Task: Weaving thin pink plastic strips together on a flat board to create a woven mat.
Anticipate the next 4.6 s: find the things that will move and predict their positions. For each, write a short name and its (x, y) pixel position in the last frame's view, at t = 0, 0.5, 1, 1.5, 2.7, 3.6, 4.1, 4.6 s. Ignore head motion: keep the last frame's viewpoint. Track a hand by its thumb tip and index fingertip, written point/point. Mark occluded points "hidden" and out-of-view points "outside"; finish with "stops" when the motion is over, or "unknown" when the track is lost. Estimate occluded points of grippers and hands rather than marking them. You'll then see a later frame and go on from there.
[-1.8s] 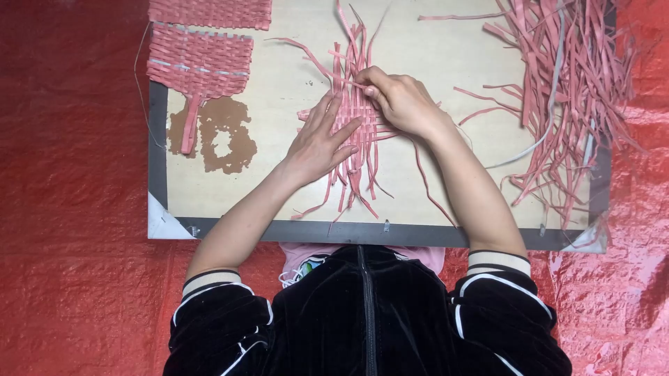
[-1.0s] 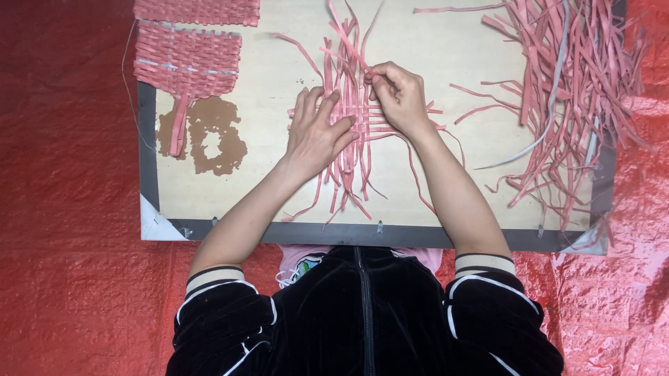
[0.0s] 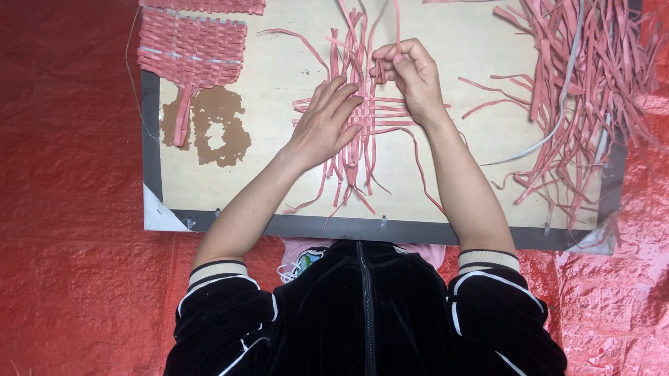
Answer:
pink plastic strip: (397, 54) (398, 57) (390, 74) (379, 81) (373, 74) (365, 78) (367, 64) (367, 66)
left hand: (361, 125)/(360, 99) (365, 124)/(357, 95) (370, 125)/(361, 88) (370, 130)/(360, 97) (359, 123)/(372, 107) stops
right hand: (397, 55)/(389, 55) (397, 57)/(391, 59) (391, 79)/(386, 81) (382, 89)/(375, 87) (377, 78)/(368, 80) (371, 78)/(364, 77) (373, 72)/(368, 75) (370, 71)/(364, 73)

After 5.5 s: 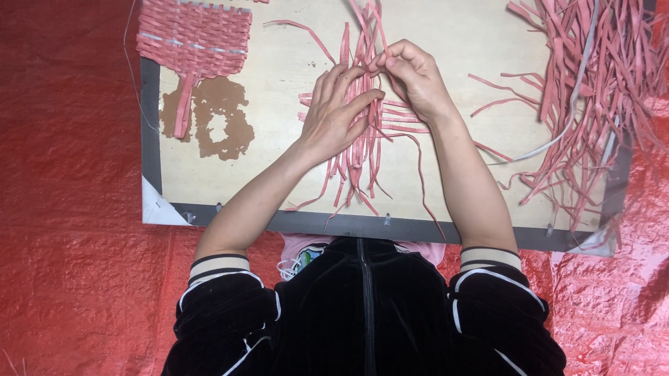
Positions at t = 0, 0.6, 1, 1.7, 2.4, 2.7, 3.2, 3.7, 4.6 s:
pink plastic strip: (387, 56) (384, 57) (381, 59) (387, 55) (373, 62) (367, 76) (363, 81) (364, 78) (364, 73)
left hand: (362, 115)/(379, 95) (364, 115)/(378, 94) (364, 117)/(377, 92) (362, 118)/(374, 101) (363, 114)/(375, 99) (363, 114)/(379, 94) (371, 115)/(351, 85) (369, 113)/(354, 76) (344, 73)/(361, 69)
right hand: (388, 60)/(381, 61) (386, 62)/(377, 64) (383, 63)/(376, 65) (390, 57)/(382, 61) (379, 69)/(370, 62) (380, 78)/(368, 71) (392, 85)/(373, 79) (388, 82)/(381, 83) (379, 77)/(375, 75)

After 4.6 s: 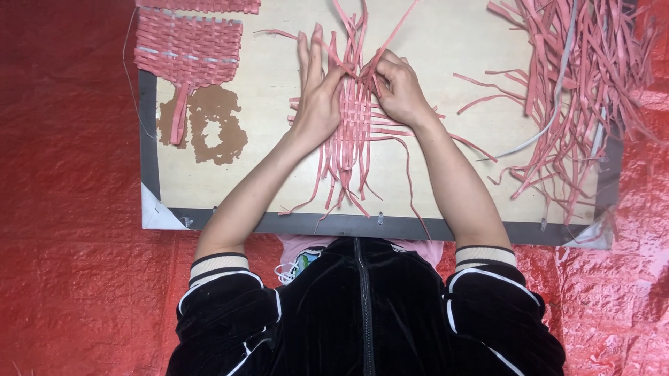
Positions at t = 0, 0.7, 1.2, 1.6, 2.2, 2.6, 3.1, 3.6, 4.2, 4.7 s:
left hand: (337, 78)/(353, 74) (345, 80)/(353, 80) (348, 86)/(348, 86) (319, 79)/(333, 77) (338, 92)/(349, 84) (333, 83)/(340, 72) (340, 81)/(343, 72) (337, 82)/(341, 69) (333, 81)/(339, 71) (343, 84)/(337, 54)

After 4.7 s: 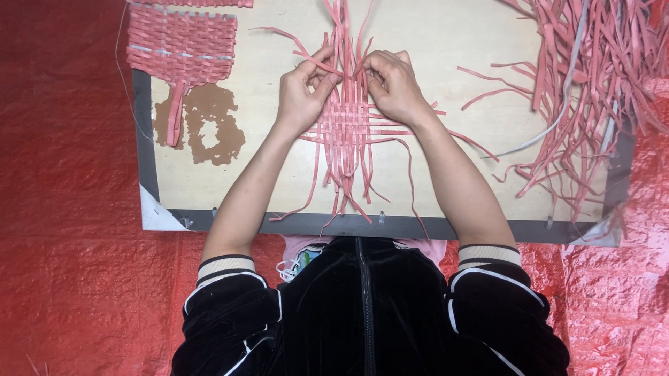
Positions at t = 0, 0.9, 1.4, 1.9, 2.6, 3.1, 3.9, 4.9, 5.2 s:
pink plastic strip: (351, 78) (351, 77) (355, 80) (396, 77) (405, 72) (405, 70) stops
left hand: (338, 79)/(331, 48) (331, 87)/(328, 89) (326, 71)/(326, 68) (319, 68)/(326, 60) (302, 68)/(297, 46) (320, 79)/(329, 69) (323, 79)/(332, 71) (322, 71)/(332, 68) (321, 80)/(332, 69)
right hand: (374, 81)/(365, 76) (368, 77)/(366, 71) (365, 77)/(363, 80) (344, 84)/(337, 67) (339, 81)/(346, 79) stops

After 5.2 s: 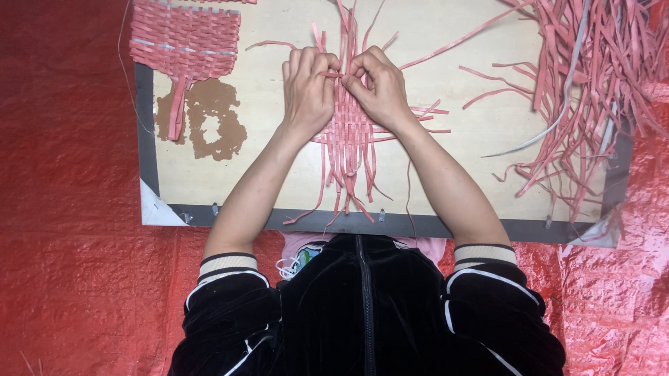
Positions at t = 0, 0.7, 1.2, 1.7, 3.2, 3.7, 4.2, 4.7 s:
left hand: (325, 77)/(337, 66) (336, 75)/(335, 69) (335, 89)/(343, 81) (326, 79)/(335, 75) (327, 79)/(326, 51) (327, 86)/(331, 70) (329, 88)/(332, 69) (326, 81)/(328, 72)
right hand: (347, 78)/(351, 76) (350, 76)/(353, 76) (349, 78)/(355, 79) (349, 77)/(351, 65) (337, 91)/(343, 80) stops

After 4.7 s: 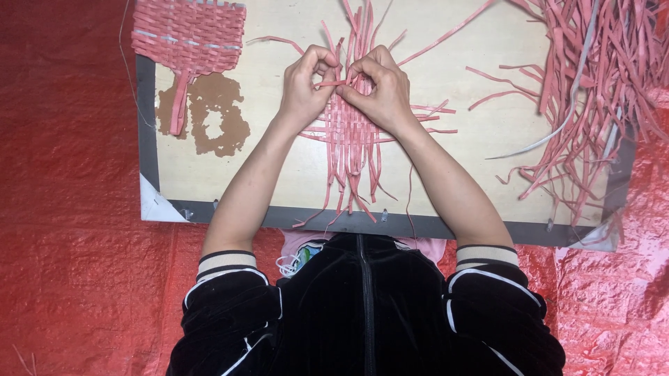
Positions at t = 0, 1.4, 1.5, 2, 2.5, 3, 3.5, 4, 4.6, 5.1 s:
left hand: (331, 75)/(334, 66) (331, 87)/(341, 95) (329, 88)/(342, 93) (333, 70)/(336, 77) (324, 65)/(328, 54) (310, 68)/(311, 67) (318, 72)/(314, 63) (320, 75)/(318, 65) (322, 83)/(326, 71) (324, 83)/(302, 48)

